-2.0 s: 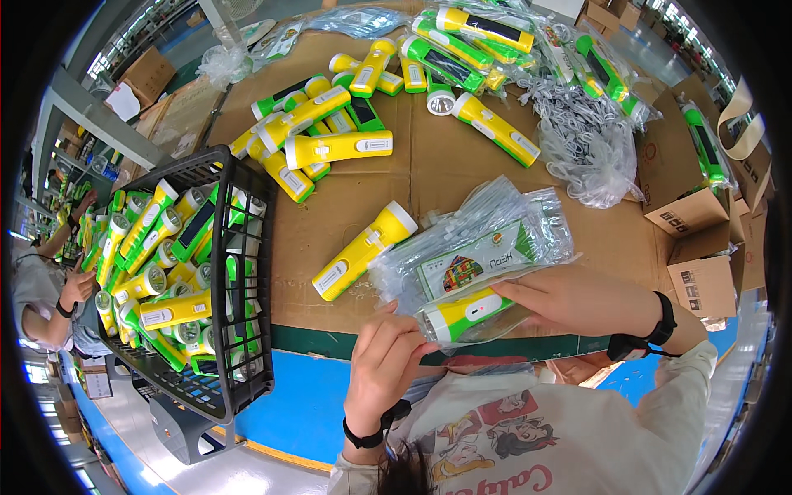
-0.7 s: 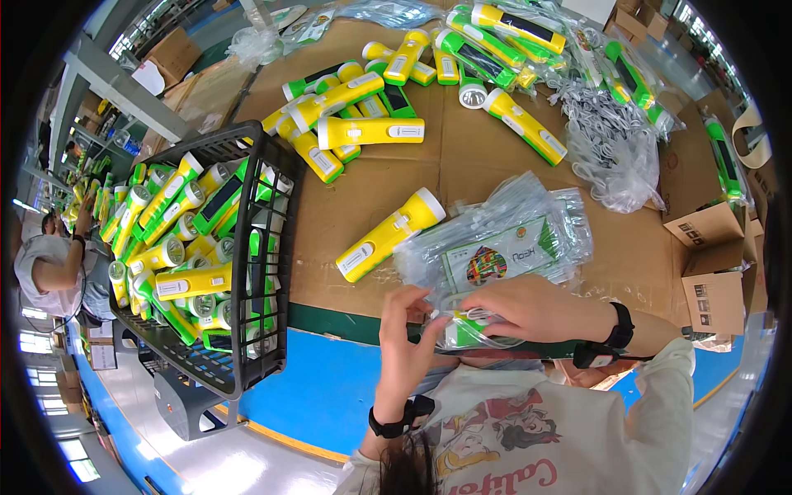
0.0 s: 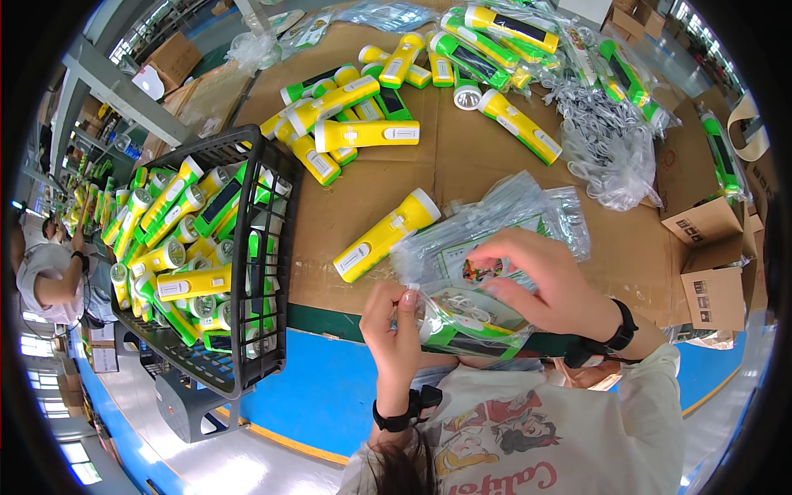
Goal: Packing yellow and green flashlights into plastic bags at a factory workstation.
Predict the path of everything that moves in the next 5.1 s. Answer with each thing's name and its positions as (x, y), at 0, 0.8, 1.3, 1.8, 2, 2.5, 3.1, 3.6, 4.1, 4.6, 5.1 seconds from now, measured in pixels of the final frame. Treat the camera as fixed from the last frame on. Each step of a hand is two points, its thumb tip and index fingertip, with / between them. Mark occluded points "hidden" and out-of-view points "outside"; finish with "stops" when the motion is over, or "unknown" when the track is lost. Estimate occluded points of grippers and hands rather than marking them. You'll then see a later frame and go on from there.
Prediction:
yellow and green flashlight: (473, 337) (414, 335) (627, 63) (591, 40) stops
clear printed zip bag: (474, 327) (399, 330) (633, 64) (593, 39) stops
clear printed zip bag: (493, 254) (493, 254) (493, 254) (493, 254) (493, 254) (496, 256) (509, 219) (466, 347) (484, 352) (463, 285) (443, 335)
left hand: (410, 291)/(412, 299) (307, 305)/(324, 311) (476, 326)/(475, 285) (468, 331)/(462, 292) unknown
right hand: (487, 293)/(475, 262) (498, 343)/(500, 328) (688, 82)/(681, 85) (589, 169)/(583, 141) (530, 299)/(520, 280) (538, 289)/(516, 264) (563, 225)/(570, 215) (489, 352)/(490, 340) (559, 332)/(561, 313) (476, 322)/(468, 303) (448, 344)/(451, 328)

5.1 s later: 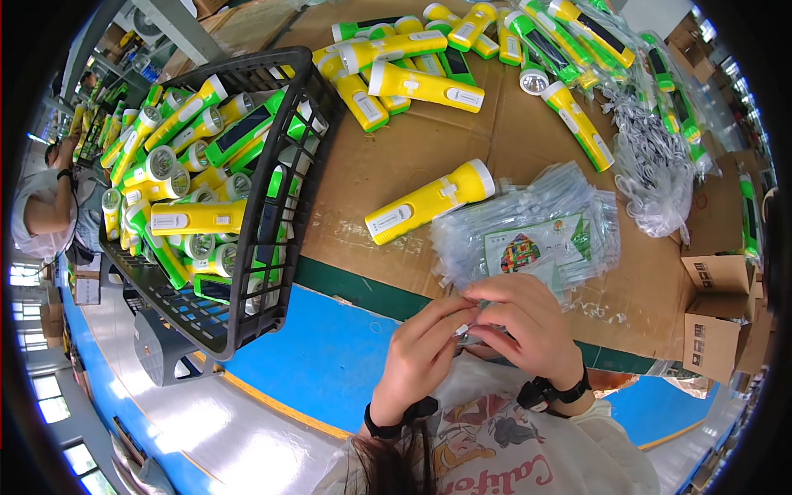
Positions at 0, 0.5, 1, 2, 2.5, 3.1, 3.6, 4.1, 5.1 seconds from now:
yellow and green flashlight: (429, 202) (429, 202) (429, 202) (412, 175) (508, 345) (518, 287) (532, 273) (532, 273) (460, 287)
clear printed zip bag: (475, 324) (484, 333) (461, 355) (417, 366) (451, 356) (520, 291) (530, 281) (526, 279) (442, 285)
coiled white cable: hidden hidden hidden hidden hidden hidden (644, 183) (569, 250) (483, 268)
left hand: (458, 329)/(471, 309) (442, 340)/(445, 313) (444, 374)/(443, 363) (340, 401)/(346, 393) (446, 380)/(457, 370) (491, 329)/(502, 303) (447, 289)/(460, 270) (445, 291)/(459, 264) (319, 260)/(330, 258)
right hand: (474, 334)/(485, 318) (510, 321)/(523, 306) (494, 346)/(502, 329) (445, 195)/(423, 159) (503, 344)/(471, 307) (534, 293)/(526, 268) (647, 181)/(648, 169) (570, 262)/(573, 243) (547, 289)/(541, 278)

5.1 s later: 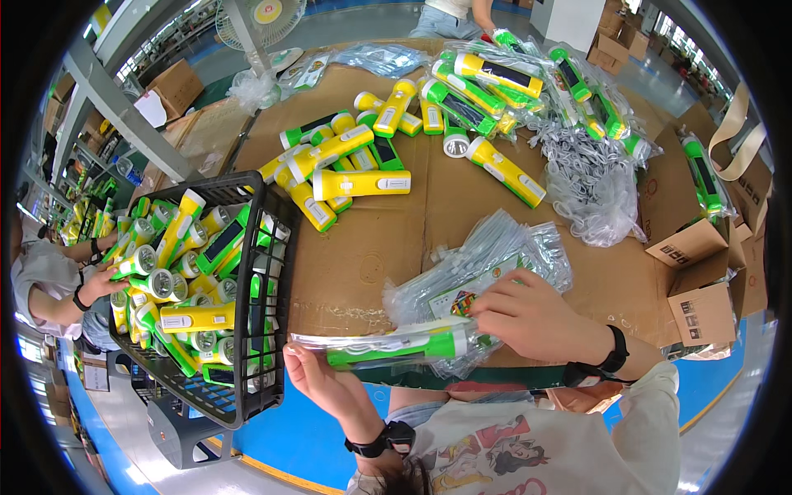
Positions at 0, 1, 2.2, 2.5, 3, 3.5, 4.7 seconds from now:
yellow and green flashlight: (402, 348) (549, 53) stops
clear printed zip bag: (390, 349) (552, 53) stops
clear printed zip bag: (483, 291) (483, 291) (477, 296) (477, 297) (476, 288) (473, 288) (473, 276)
left hand: (298, 343)/(307, 341) (450, 367)/(447, 336) outside outside outside (403, 493)/(431, 473) (427, 407)/(432, 387)
right hand: (492, 331)/(480, 324) (583, 103)/(584, 82) (516, 324)/(518, 304) (517, 326)/(515, 309) (513, 316)/(512, 303) (506, 297)/(502, 282) (502, 300)/(495, 288)

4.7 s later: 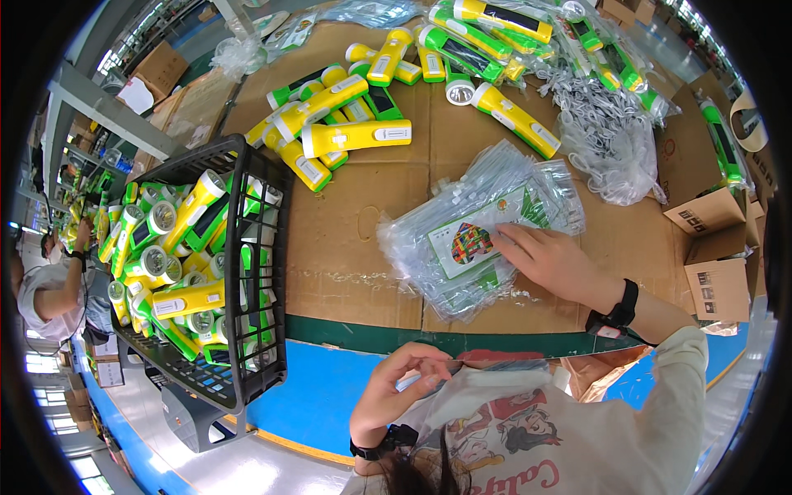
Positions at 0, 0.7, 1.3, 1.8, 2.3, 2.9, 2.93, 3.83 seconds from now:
yellow and green flashlight: (356, 136) (356, 136) (356, 136) (356, 136) (356, 136) (356, 136) (356, 136) (360, 117)
clear printed zip bag: (486, 234) (443, 348) (464, 319) (441, 341) (442, 337) (439, 354) (441, 355) (384, 358)
left hand: (437, 380)/(443, 358) (462, 357)/(456, 347) (417, 340)/(419, 338) (424, 348)/(425, 332) (430, 345)/(432, 327) (429, 373)/(418, 366) (425, 373)/(415, 367) (370, 406)/(366, 401)
right hand: (516, 261)/(509, 248) (479, 359)/(487, 350) (531, 295)/(532, 286) (451, 346)/(447, 338) (438, 342)/(438, 331) (435, 359)/(436, 344) (436, 357)/(439, 341) (379, 140)/(364, 100)

